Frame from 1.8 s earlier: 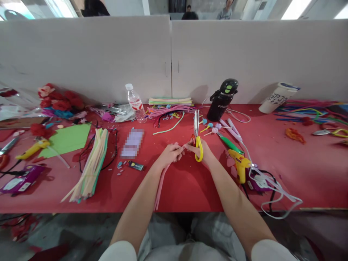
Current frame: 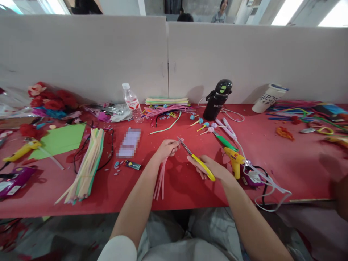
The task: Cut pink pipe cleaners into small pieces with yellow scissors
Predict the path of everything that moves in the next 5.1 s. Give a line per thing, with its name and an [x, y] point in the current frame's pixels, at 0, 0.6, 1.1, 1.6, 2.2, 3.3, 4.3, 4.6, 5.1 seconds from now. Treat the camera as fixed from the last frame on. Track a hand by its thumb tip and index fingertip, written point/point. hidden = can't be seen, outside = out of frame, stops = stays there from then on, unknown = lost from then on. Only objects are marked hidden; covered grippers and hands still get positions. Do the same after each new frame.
yellow-handled scissors: [195, 157] [194, 154] [193, 154] [193, 154] [192, 153] [191, 153] [194, 148] [195, 134] [195, 139]
right hand: [189, 160]/[199, 170] [188, 158]/[200, 168] [188, 158]/[200, 167] [187, 158]/[199, 167] [188, 156]/[197, 165] [184, 158]/[195, 165] [187, 152]/[196, 161] [183, 139]/[186, 144] [183, 143]/[187, 145]

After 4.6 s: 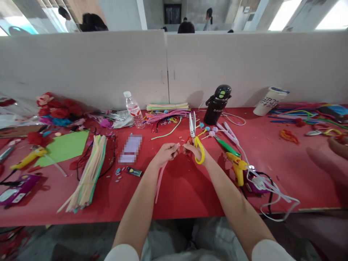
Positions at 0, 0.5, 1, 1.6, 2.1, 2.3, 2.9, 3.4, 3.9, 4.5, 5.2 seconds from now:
yellow-handled scissors: [196, 140] [196, 145] [195, 146] [196, 146] [196, 145] [197, 145] [197, 147] [193, 162] stops
left hand: [180, 145]/[179, 152] [185, 151]/[184, 158] [187, 155]/[185, 161] [186, 153]/[185, 160] [187, 154]/[185, 160] [187, 154]/[186, 160] [178, 144]/[177, 150] [174, 142]/[173, 148] [177, 144]/[177, 150] [181, 147]/[180, 152] [181, 147]/[179, 152]
right hand: [184, 145]/[187, 149] [184, 149]/[189, 151] [183, 150]/[188, 153] [184, 149]/[189, 152] [185, 148]/[190, 152] [185, 149]/[190, 151] [190, 149]/[197, 155] [189, 168]/[197, 171] [187, 168]/[195, 171] [188, 165]/[199, 178] [187, 164]/[196, 174]

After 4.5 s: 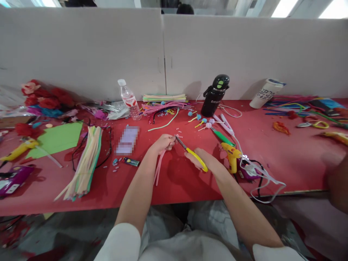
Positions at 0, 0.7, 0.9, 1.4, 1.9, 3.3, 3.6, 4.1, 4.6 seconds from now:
yellow-handled scissors: [189, 151] [188, 150] [187, 151] [186, 152] [192, 138] [194, 140] [188, 150] [184, 149] [182, 147]
left hand: [177, 137]/[176, 142] [177, 138]/[175, 143] [177, 138]/[175, 143] [176, 138]/[174, 143] [177, 140]/[176, 146] [170, 133]/[170, 138] [168, 131]/[168, 136] [171, 134]/[170, 140] [170, 136]/[169, 139]
right hand: [184, 155]/[195, 166] [183, 154]/[191, 163] [184, 155]/[191, 163] [184, 155]/[191, 162] [183, 142]/[189, 151] [188, 141]/[194, 151] [185, 153]/[193, 161] [179, 152]/[188, 160] [177, 151]/[189, 157]

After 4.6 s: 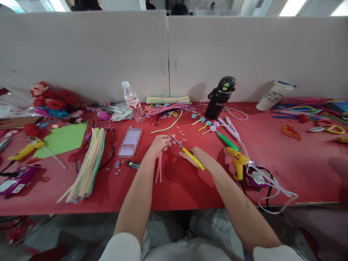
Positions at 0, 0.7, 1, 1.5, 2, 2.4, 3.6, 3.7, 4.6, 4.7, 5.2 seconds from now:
yellow-handled scissors: [185, 151] [185, 150] [185, 151] [185, 150] [184, 152] [192, 140] [194, 142] [193, 146] [186, 149] stops
right hand: [180, 155]/[193, 161] [180, 154]/[192, 161] [179, 155]/[191, 161] [179, 156]/[192, 161] [179, 156]/[191, 162] [183, 142]/[188, 154] [187, 144]/[195, 150] [188, 150]/[196, 155] [182, 154]/[191, 158] [182, 155]/[191, 158] [181, 155]/[192, 162]

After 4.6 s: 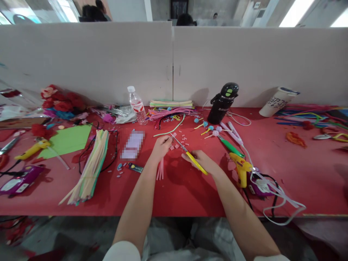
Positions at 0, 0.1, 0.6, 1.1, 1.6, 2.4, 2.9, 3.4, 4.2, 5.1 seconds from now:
right hand: [185, 159]/[194, 163] [185, 159]/[193, 163] [184, 159]/[195, 167] [181, 156]/[192, 165] [180, 157]/[191, 165] [180, 158]/[192, 165] [181, 157]/[192, 166] [181, 157]/[193, 166] [185, 161]/[197, 172] [189, 162]/[196, 168]

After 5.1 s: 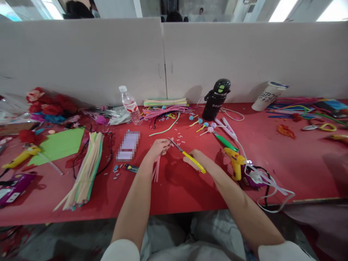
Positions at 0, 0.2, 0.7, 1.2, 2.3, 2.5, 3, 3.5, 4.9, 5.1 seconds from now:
yellow-handled scissors: [185, 154] [185, 156] [193, 136] [193, 140] [184, 154] stops
small bunch of pink pipe cleaners: [159, 159] [158, 159] [158, 161] [160, 164] [156, 153] [157, 154] [159, 155] [160, 157] [163, 160] [162, 160]
left hand: [172, 142]/[171, 147] [171, 141]/[170, 147] [173, 141]/[172, 147] [180, 150]/[179, 157] [164, 135]/[163, 142] [166, 137]/[165, 143] [170, 140]/[168, 145] [172, 140]/[170, 145] [173, 142]/[172, 146] [172, 143]/[172, 147]
right hand: [185, 160]/[192, 166] [185, 161]/[192, 165] [181, 143]/[188, 151] [181, 147]/[186, 145] [181, 160]/[190, 163] [179, 159]/[188, 162] [180, 158]/[190, 163] [182, 159]/[193, 165] stops

